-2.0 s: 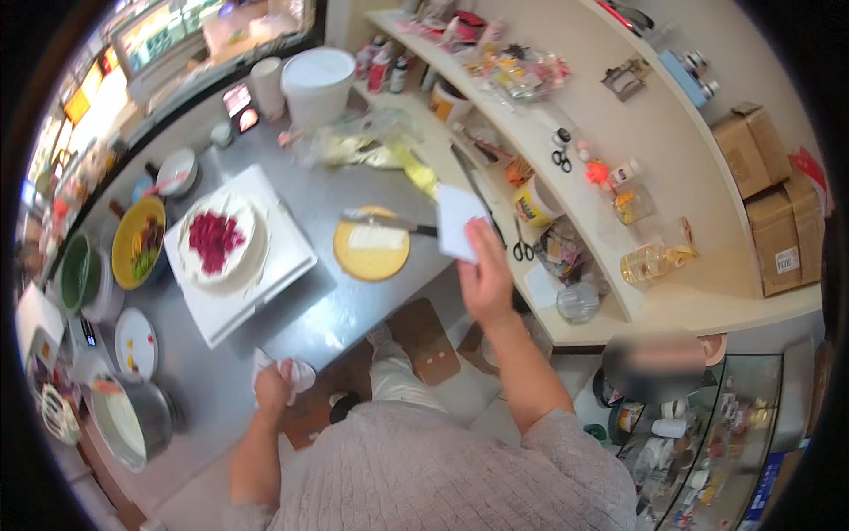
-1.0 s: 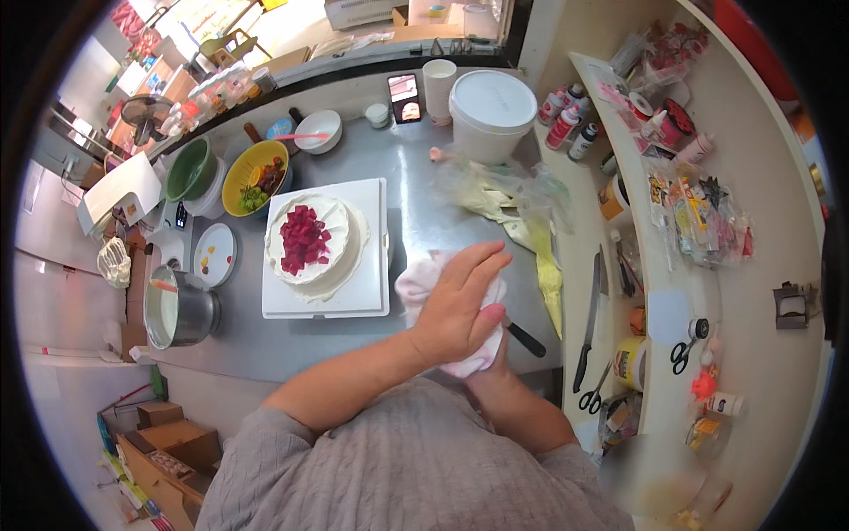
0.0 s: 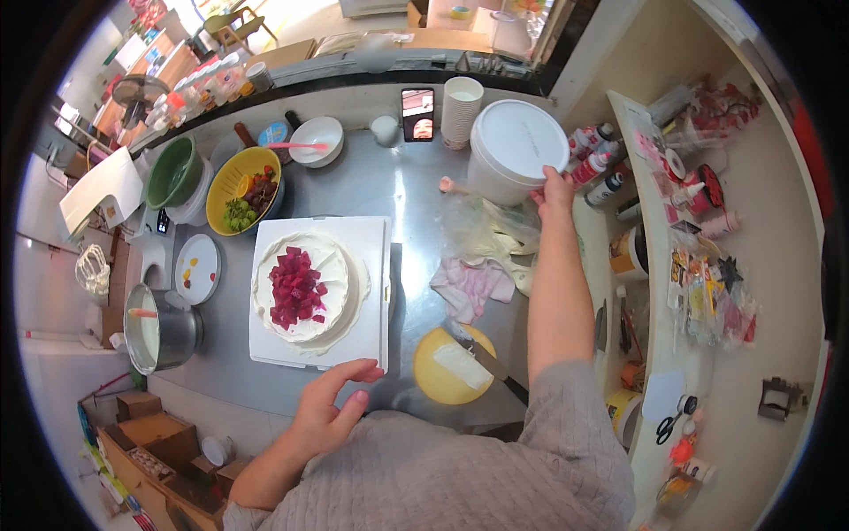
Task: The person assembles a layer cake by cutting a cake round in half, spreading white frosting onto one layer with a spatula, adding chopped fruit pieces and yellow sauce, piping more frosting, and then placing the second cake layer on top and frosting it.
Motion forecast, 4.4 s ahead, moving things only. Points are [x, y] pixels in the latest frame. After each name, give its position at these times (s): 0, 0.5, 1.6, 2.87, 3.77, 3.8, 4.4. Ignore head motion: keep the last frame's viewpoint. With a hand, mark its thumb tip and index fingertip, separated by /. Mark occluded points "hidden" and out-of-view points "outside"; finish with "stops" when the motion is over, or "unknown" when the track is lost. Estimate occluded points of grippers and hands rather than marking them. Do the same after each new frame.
black-handled metal spatula: [488, 361] [488, 361] [486, 360] [573, 124] [182, 380] [159, 365] [193, 343]
white bucket of yellow fruit sauce: [512, 157] [512, 157] [512, 157] [456, 118] [136, 271] [133, 273] [145, 273]
round white bucket lid: [521, 139] [525, 142] [500, 304] stops
left hand: [361, 395]/[369, 363] [391, 390]/[405, 361] [473, 295]/[477, 285] [395, 77]/[340, 75] [114, 291]/[96, 258] [111, 292]/[94, 260] [123, 305]/[106, 279]
right hand: [545, 166]/[552, 166] [568, 163]/[571, 164] [510, 390]/[511, 372] [547, 172]/[551, 138] [296, 317]/[284, 262] [299, 322]/[288, 265] [273, 342]/[276, 327]

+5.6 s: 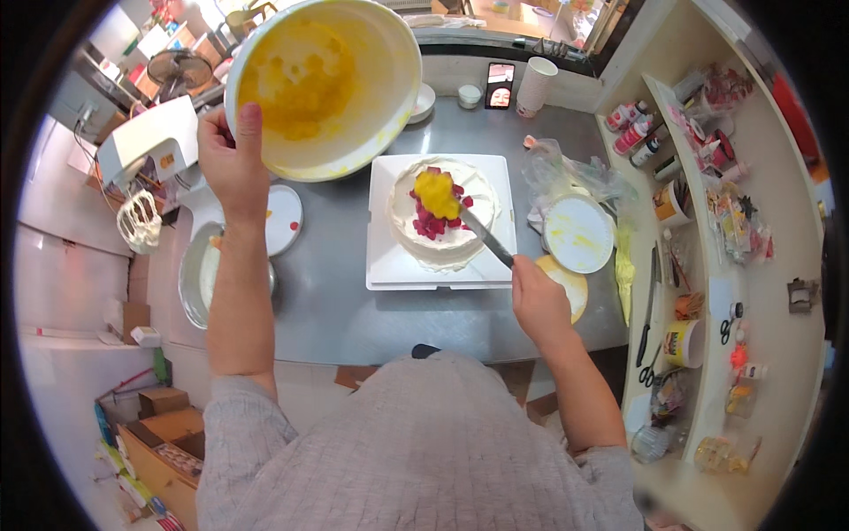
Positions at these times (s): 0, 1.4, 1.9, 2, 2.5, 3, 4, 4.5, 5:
black-handled metal spatula: [480, 231] [566, 321] [604, 336] [606, 326] [614, 292] [645, 272] [495, 232] [479, 218] [476, 235]
white bucket of yellow fruit sauce: [325, 90] [600, 106] [584, 114] stops
round white bucket lid: [578, 235] [578, 235] [578, 235] [578, 235] [578, 234] [628, 86] [592, 100] stops
left hand: [246, 104]/[244, 117] [567, 60]/[561, 79] [578, 146]/[560, 154] [564, 187]/[543, 188] [547, 212]/[540, 216] [611, 122]/[618, 106] [296, 231]/[324, 234] [340, 265]/[391, 263] [364, 277]/[412, 275]
right hand: [513, 272]/[512, 263] [576, 344]/[563, 353] [611, 356]/[601, 361] [615, 345]/[604, 352] [622, 312]/[614, 319] [646, 302]/[637, 308] [550, 273]/[533, 248] [518, 257]/[505, 236] [523, 270]/[508, 251]

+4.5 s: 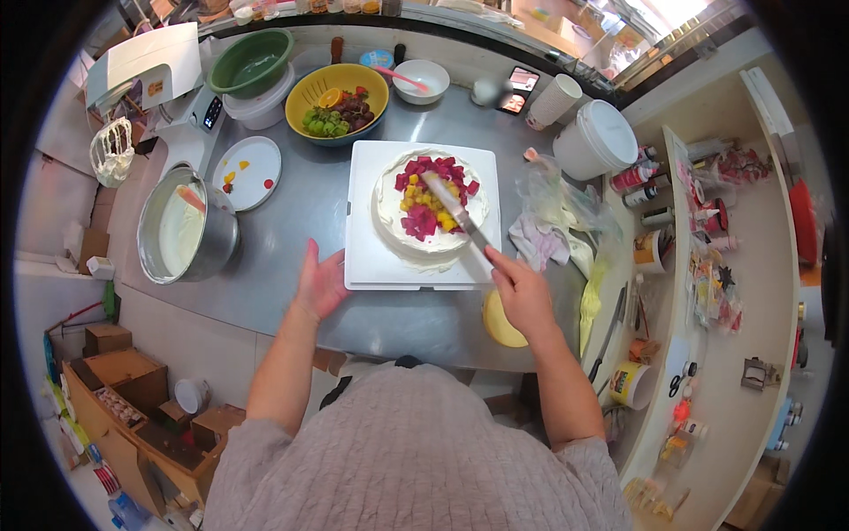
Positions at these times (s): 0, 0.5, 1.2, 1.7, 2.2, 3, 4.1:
black-handled metal spatula: [467, 224] [456, 245] [471, 250] [514, 230] [478, 252] [490, 201] [441, 219]
left hand: [311, 238]/[362, 247] [333, 256]/[382, 264] [338, 261]/[386, 268] [316, 251]/[365, 251] [309, 250]/[360, 246] [309, 248]/[356, 244] [318, 258]/[363, 252]
right hand: [497, 274]/[490, 250] [499, 288]/[489, 266] [514, 283]/[503, 262] [546, 272]/[538, 251] [521, 297]/[514, 277] [526, 238]/[517, 220] [488, 250]/[479, 231]

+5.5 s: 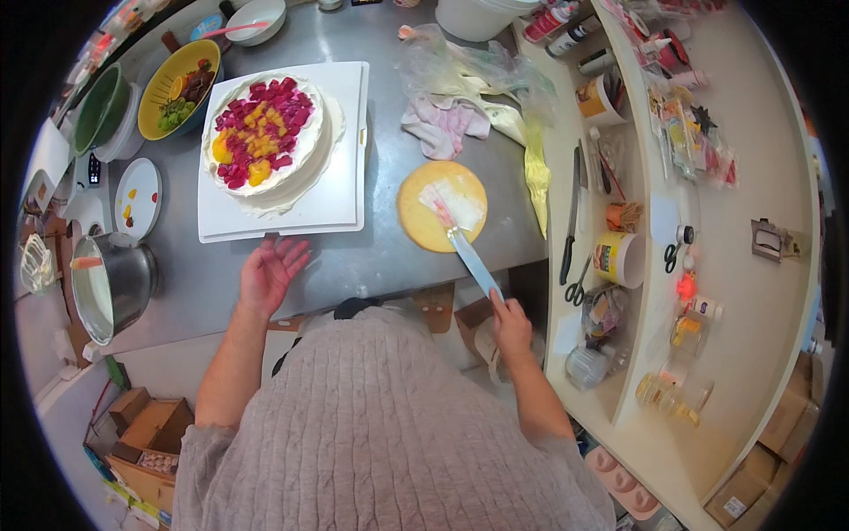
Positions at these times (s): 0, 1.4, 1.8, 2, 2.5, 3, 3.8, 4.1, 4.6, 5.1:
black-handled metal spatula: [471, 260] [479, 162] stops
piping bag of white cream: [488, 90] [499, 86] [493, 42] [573, 11] [520, 8] [422, 18] outside outside [338, 154] [363, 199]
left hand: [270, 249]/[282, 232] [249, 299]/[260, 289] [301, 319]/[310, 310] [364, 167]/[365, 119] [746, 44]/[726, 16] [110, 231]/[115, 211] [187, 294]/[188, 279] [159, 273]/[129, 237] [496, 318]/[481, 295] [496, 387]/[490, 357]
right hand: [499, 311]/[494, 292] [482, 106]/[482, 100] [482, 57]/[486, 47] outside outside outside/[392, 23] outside [172, 85]/[222, 98] [237, 101]/[258, 94] [242, 140]/[252, 130]

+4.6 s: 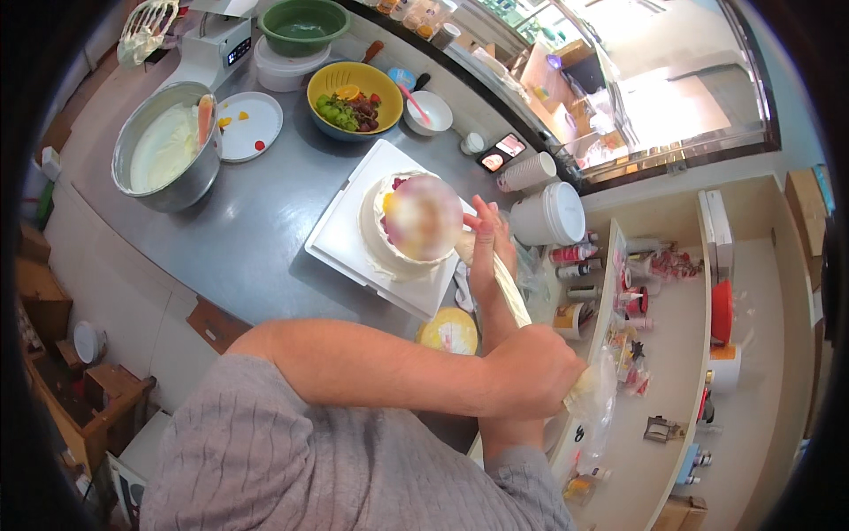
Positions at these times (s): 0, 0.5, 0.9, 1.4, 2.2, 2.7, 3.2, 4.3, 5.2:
black-handled metal spatula: [486, 325] [486, 325] [486, 325] [486, 325] [486, 325] [473, 316] [497, 301] [459, 262] [429, 261]
piping bag of white cream: [507, 289] [487, 315] [478, 291] [495, 311] [552, 335] [510, 268] stops
left hand: [556, 390]/[550, 380] [526, 434]/[528, 417] [538, 410]/[538, 399] [541, 430]/[546, 417] [560, 441]/[588, 395] [415, 359]/[402, 344] [314, 286]/[329, 288] [323, 266]/[350, 273] [316, 257]/[343, 266]
right hand: [489, 219]/[467, 209] [444, 225]/[427, 213] [429, 202]/[424, 185] [451, 241]/[461, 258] [548, 306]/[533, 306] [479, 352]/[482, 344] [492, 338]/[498, 318] [469, 308]/[467, 287] [446, 311]/[447, 290]

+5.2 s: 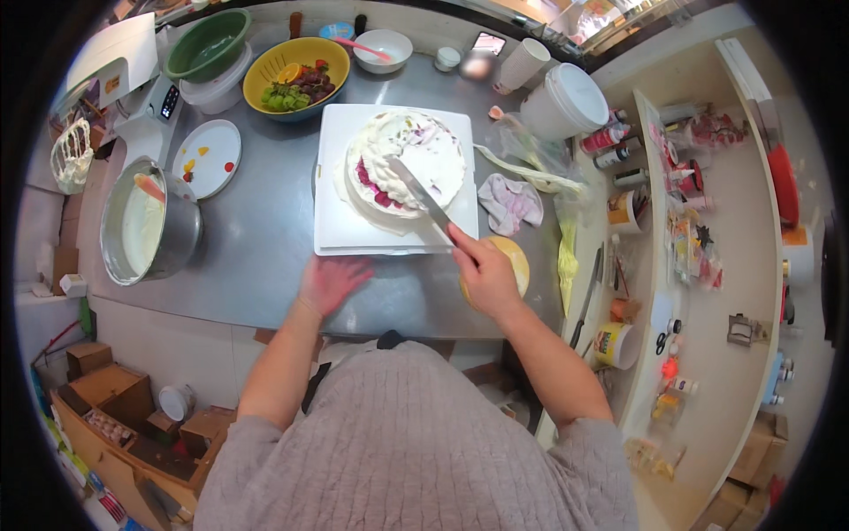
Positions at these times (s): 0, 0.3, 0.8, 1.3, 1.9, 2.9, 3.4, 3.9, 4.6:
black-handled metal spatula: [430, 204] [437, 205] [450, 208] [487, 198] [440, 208] [421, 212] [526, 213] [482, 234] [464, 256]
left hand: [323, 243]/[356, 239] [331, 246]/[363, 238] [330, 249]/[361, 242] [335, 253]/[367, 246] [326, 245]/[357, 237] [327, 245]/[362, 240] [309, 236]/[339, 228] [331, 255]/[363, 251] [307, 234]/[339, 224]
right hand: [470, 252]/[463, 228] [470, 253]/[467, 229] [477, 252]/[475, 228] [500, 248]/[500, 224] [474, 250]/[471, 226] [460, 256]/[457, 232] [532, 230]/[529, 220] [494, 266]/[493, 257] [479, 298]/[475, 288]

